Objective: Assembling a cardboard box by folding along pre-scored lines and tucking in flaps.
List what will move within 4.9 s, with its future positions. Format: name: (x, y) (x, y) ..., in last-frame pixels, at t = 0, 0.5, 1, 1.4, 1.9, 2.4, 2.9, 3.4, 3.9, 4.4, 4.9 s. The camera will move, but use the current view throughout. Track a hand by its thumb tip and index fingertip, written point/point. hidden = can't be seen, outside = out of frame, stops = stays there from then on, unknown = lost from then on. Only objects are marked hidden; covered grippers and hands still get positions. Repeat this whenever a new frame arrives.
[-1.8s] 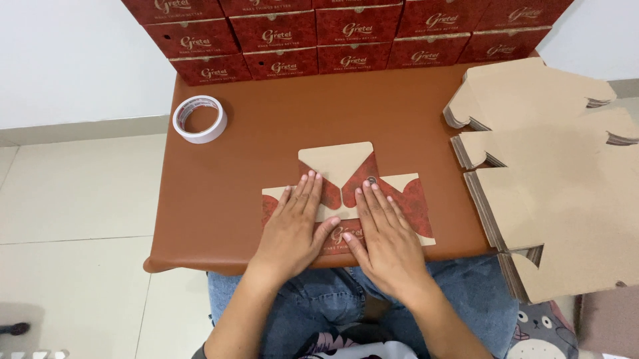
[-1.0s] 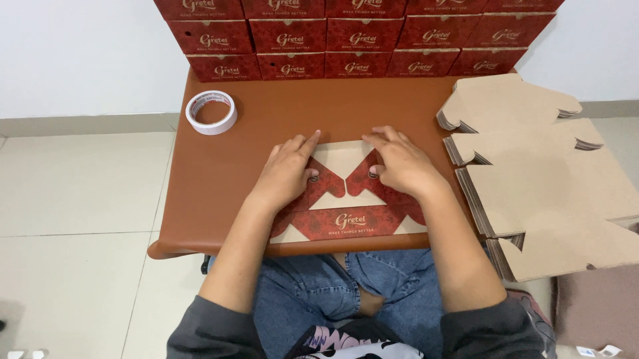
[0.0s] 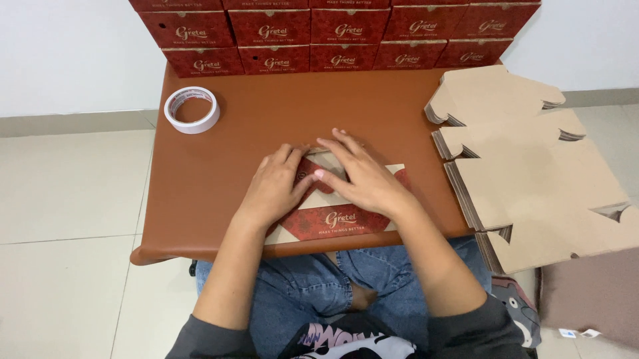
red and kraft cardboard box: (336, 196) (339, 193) (341, 186) (337, 184) (335, 177) (331, 176) (330, 177) (331, 174) (335, 171) (332, 154) (334, 168)
left hand: (315, 180)/(308, 150) (315, 202)/(302, 157) (303, 165)/(302, 124) (351, 248)/(331, 190) (350, 225)/(345, 186) (350, 225)/(344, 186) (349, 224)/(342, 186) (318, 201)/(262, 150) (319, 197)/(308, 159) (316, 173)/(307, 135) (298, 235)/(308, 214)
right hand: (322, 176)/(322, 143) (378, 201)/(375, 163) (385, 161)/(390, 130) (425, 165)/(420, 149) (361, 205)/(372, 172) (348, 197)/(356, 159) (344, 186)/(351, 156) (345, 206)/(350, 172) (345, 203)/(351, 170) (342, 182)/(349, 151) (384, 225)/(374, 213)

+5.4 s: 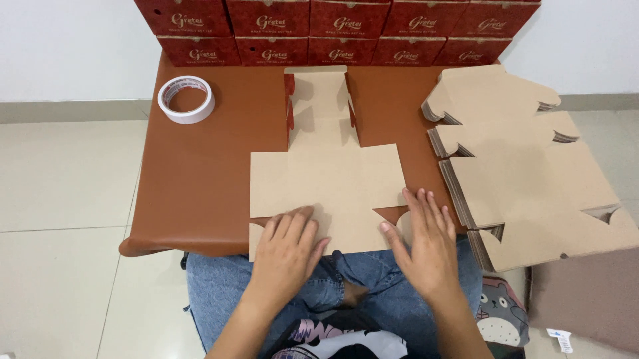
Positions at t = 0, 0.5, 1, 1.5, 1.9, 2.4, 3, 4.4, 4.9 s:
red and kraft cardboard box: (326, 172) (320, 170) (318, 169) (317, 166) (322, 166) (323, 166) (323, 163) (320, 158) (319, 158)
left hand: (326, 236)/(311, 222) (335, 241)/(338, 190) (328, 243)/(336, 194) (298, 212)/(233, 186) (312, 216)/(282, 169) (321, 196)/(295, 150) (312, 243)/(314, 194) (265, 247)/(209, 214) (309, 268)/(290, 230)
right hand: (385, 227)/(410, 195) (337, 241)/(338, 210) (339, 175)/(348, 146) (342, 236)/(345, 196) (339, 237)/(347, 197) (341, 237)/(346, 197) (400, 237)/(432, 205) (352, 254)/(351, 229) (351, 254)/(349, 226)

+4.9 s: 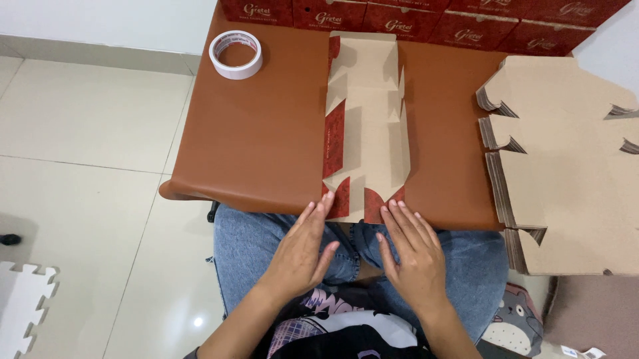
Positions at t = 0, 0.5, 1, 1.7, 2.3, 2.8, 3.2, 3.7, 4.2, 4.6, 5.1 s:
red and kraft cardboard box: (365, 135) (370, 135) (348, 147) (369, 149) (348, 140) (346, 137) (342, 129) (382, 156) (386, 139) (374, 139) (375, 140)
left hand: (338, 243)/(327, 202) (341, 224)/(345, 187) (386, 260)/(386, 216) (347, 188)/(356, 157) (352, 171)/(351, 174) (349, 165)/(348, 177) (346, 182)/(358, 183) (323, 191)/(335, 207) (368, 244)/(368, 200) (340, 199)/(332, 200) (336, 197)/(332, 198)
right hand: (380, 238)/(384, 209) (387, 233)/(383, 208) (420, 224)/(429, 192) (448, 226)/(447, 212) (389, 210)/(393, 209) (376, 196)/(376, 187) (420, 187)/(409, 165) (467, 192)/(416, 173) (391, 196)/(389, 189) (381, 191)/(379, 188) (375, 184)/(371, 186)

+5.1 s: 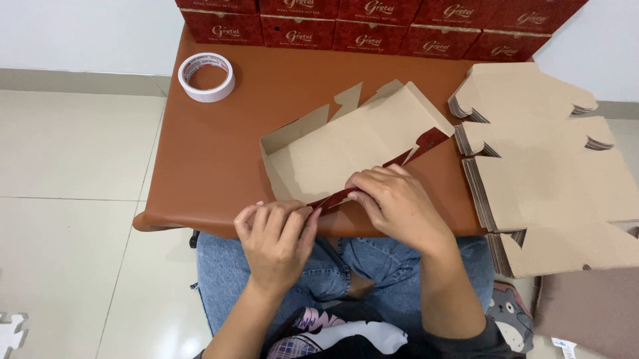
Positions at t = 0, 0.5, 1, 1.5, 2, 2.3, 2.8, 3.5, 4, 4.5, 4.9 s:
red and kraft cardboard box: (349, 150) (351, 149) (352, 146) (347, 146) (345, 142) (340, 144) (329, 148) (347, 145) (338, 147) stops
left hand: (317, 208)/(313, 210) (329, 204)/(333, 189) (320, 201)/(325, 189) (321, 204)/(332, 189) (321, 204)/(332, 192) (314, 220)/(327, 201) (347, 215)/(352, 201) (327, 192)/(335, 185) (330, 177)/(324, 177) (346, 188)/(349, 172) (358, 209)/(347, 200)
right hand: (354, 192)/(350, 194) (361, 188)/(349, 184) (402, 168)/(400, 156) (381, 174)/(376, 172) (366, 182)/(349, 176) (361, 191)/(347, 192) (373, 202)/(364, 199) (367, 224)/(366, 202) (360, 209)/(370, 213) (358, 213)/(367, 213) (357, 222)/(367, 199)

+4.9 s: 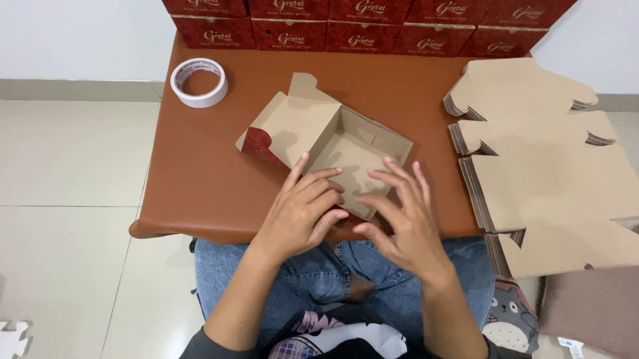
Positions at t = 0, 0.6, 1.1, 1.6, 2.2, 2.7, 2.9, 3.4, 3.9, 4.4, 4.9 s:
red and kraft cardboard box: (329, 150) (339, 148) (342, 147) (345, 132) (350, 153) (354, 166) (358, 164) (353, 165) (351, 164) (349, 164) (345, 163)
left hand: (350, 213)/(340, 204) (295, 165)/(315, 143) (268, 90)/(280, 92) (289, 116)/(284, 81) (318, 152)/(310, 114) (290, 189)/(306, 130) (302, 193)/(307, 129) (330, 205)/(338, 181) (323, 205)/(331, 189) (321, 206)/(328, 192) (317, 208)/(320, 192)
right hand: (350, 226)/(360, 202) (371, 199)/(367, 195) (417, 105)/(400, 102) (407, 111)/(404, 88) (413, 137)/(408, 110) (400, 166)/(396, 131) (399, 167)/(400, 131) (400, 186)/(402, 168) (394, 196)/(393, 183) (395, 195)/(389, 186) (393, 198)/(391, 181)

